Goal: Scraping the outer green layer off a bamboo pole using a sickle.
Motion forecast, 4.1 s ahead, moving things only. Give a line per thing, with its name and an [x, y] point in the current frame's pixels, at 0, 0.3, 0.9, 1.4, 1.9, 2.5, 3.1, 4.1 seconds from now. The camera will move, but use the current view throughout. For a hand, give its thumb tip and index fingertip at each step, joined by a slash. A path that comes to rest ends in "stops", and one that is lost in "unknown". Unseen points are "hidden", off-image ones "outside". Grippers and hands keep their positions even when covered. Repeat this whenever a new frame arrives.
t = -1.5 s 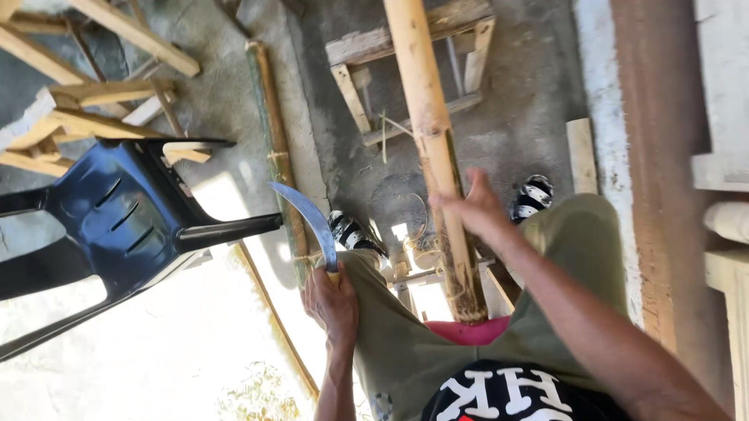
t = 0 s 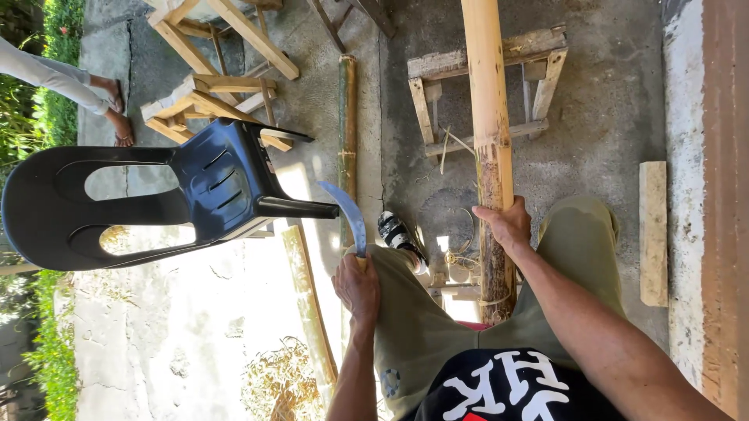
curved sickle: [356, 225] [347, 226] [391, 189] [492, 161] [501, 99] [505, 121] [512, 138] [500, 196]
left hand: [368, 253]/[360, 260] [367, 261]/[357, 268] [398, 216]/[391, 218] [471, 173]/[458, 190] [491, 106]/[472, 122] [492, 130]/[472, 145] [494, 148]/[475, 162] [484, 204]/[468, 212]
right hand: [475, 210]/[502, 200] [475, 208]/[503, 199] [477, 200]/[502, 190] [590, 141]/[589, 137] [515, 103]/[528, 106] [519, 118]/[535, 121] [525, 134]/[538, 142] [524, 199]/[528, 207]

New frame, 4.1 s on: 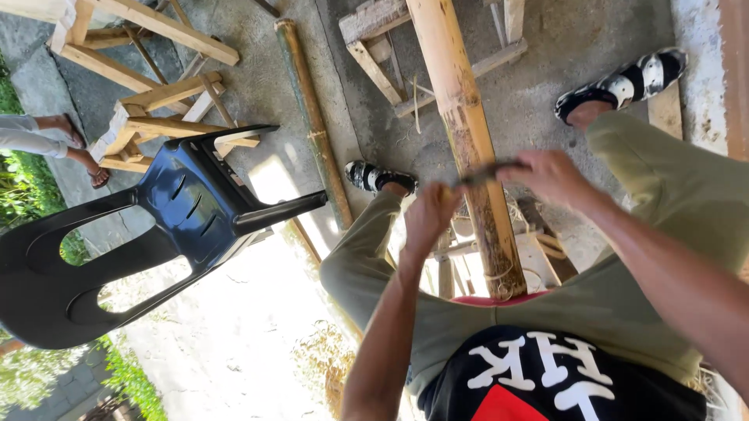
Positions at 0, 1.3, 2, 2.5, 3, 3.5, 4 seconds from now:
curved sickle: [477, 177] [443, 85] [438, 71] [454, 102] [457, 130] [454, 109] [447, 93]
left hand: [461, 192]/[447, 201] [431, 108]/[419, 121] [424, 85]/[412, 100] [434, 112]/[427, 122] [442, 138]/[432, 151] [437, 127]/[431, 144] [435, 114]/[425, 130]
right hand: [504, 175]/[511, 180] [460, 84]/[476, 72] [456, 68]/[477, 60] [470, 85]/[480, 82] [485, 127]/[500, 129] [477, 104]/[493, 104] [473, 96]/[489, 102]

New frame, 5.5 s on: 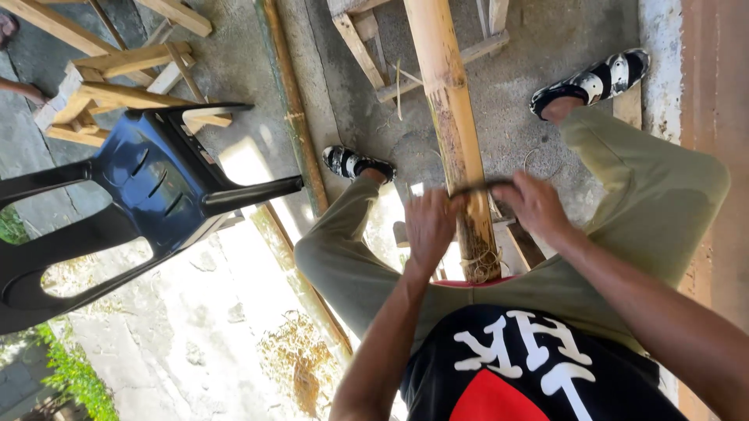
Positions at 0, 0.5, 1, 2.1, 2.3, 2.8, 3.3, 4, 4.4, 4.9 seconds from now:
curved sickle: [474, 187] [446, 104] [441, 80] [443, 81] [452, 114] [463, 217] [438, 69] [469, 223] [436, 75] [461, 156]
left hand: [461, 197]/[446, 208] [430, 120]/[421, 133] [428, 94]/[415, 111] [429, 97]/[419, 109] [438, 125]/[426, 137] [447, 227]/[438, 228] [427, 84]/[414, 97] [454, 230]/[441, 231] [427, 85]/[415, 96] [450, 165]/[436, 168]
right hand: [498, 191]/[509, 196] [467, 102]/[482, 101] [460, 80]/[476, 70] [464, 81]/[482, 74] [473, 113]/[493, 110] [493, 224]/[500, 220] [459, 72]/[488, 62] [498, 236]/[523, 239] [461, 74]/[488, 67] [487, 153]/[507, 155]

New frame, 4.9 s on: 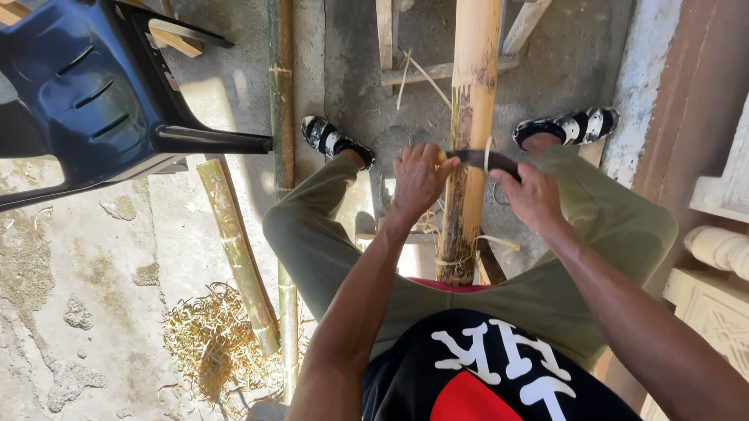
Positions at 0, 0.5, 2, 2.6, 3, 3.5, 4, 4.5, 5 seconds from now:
curved sickle: [470, 157] [477, 57] [475, 135] [467, 121] [474, 79] [463, 201] [474, 70] [471, 117] [458, 170]
left hand: [459, 162]/[440, 161] [466, 63]/[447, 75] [464, 141]/[445, 141] [449, 130]/[434, 134] [458, 86]/[439, 96] [448, 206]/[436, 203] [458, 79]/[442, 86] [456, 126]/[441, 132] [440, 179]/[428, 179]
right hand: [497, 162]/[511, 170] [501, 65]/[525, 64] [502, 144]/[521, 155] [492, 133]/[507, 139] [498, 86]/[523, 86] [490, 214]/[505, 223] [497, 77]/[522, 75] [491, 130]/[516, 133] [480, 182]/[499, 190]

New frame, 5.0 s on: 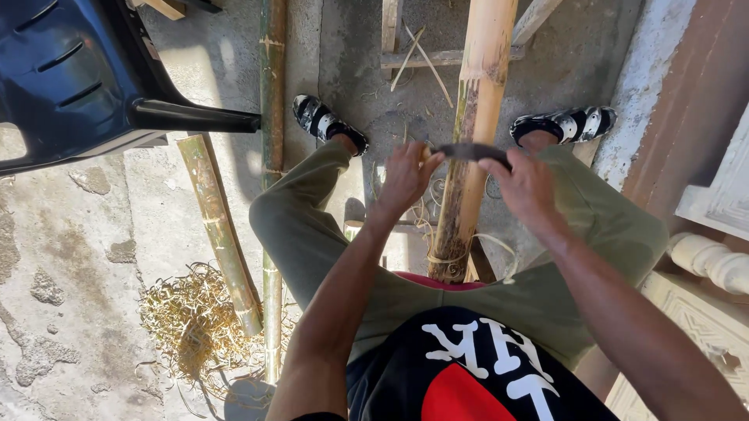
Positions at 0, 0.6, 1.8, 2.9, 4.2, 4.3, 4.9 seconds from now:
curved sickle: [461, 151] [480, 79] [483, 65] [485, 63] [471, 132] [466, 153] [447, 185]
left hand: [442, 160]/[429, 159] [466, 89]/[448, 94] [468, 72]/[451, 77] [467, 70]/[448, 78] [457, 136]/[439, 135] [450, 162]/[434, 159] [429, 197]/[416, 203]
right hand: [483, 165]/[501, 174] [502, 90]/[531, 96] [507, 72]/[538, 73] [509, 70]/[534, 65] [496, 140]/[515, 150] [490, 165]/[511, 175] [473, 191]/[481, 197]

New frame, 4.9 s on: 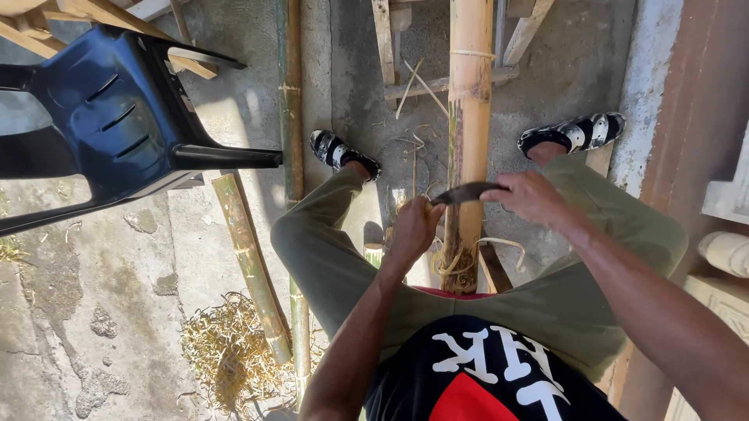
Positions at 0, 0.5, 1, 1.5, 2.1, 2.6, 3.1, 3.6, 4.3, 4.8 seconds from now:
curved sickle: [459, 194] [477, 132] [453, 266] [322, 163] [395, 115] [440, 125] [449, 116] [446, 125] [458, 114] [462, 112]
partly peeled thick bamboo pole: [468, 126] [468, 126] [468, 126] [475, 134] [480, 139] stops
left hand: [443, 208]/[431, 215] [461, 145]/[443, 147] [441, 270]/[426, 267] [325, 211]/[331, 228] [392, 153]/[398, 166] [427, 162]/[429, 180] [438, 152]/[434, 170] [434, 166]/[429, 188] [438, 161]/[432, 180] [439, 160]/[434, 176]
right hand: [485, 198]/[495, 203] [498, 138]/[517, 141] [475, 283]/[489, 288] [448, 136]/[480, 132] [592, 63]/[597, 65] [400, 119]/[426, 141] [411, 112]/[432, 130] [405, 126]/[426, 143] [416, 109]/[435, 131] [420, 105]/[442, 128]

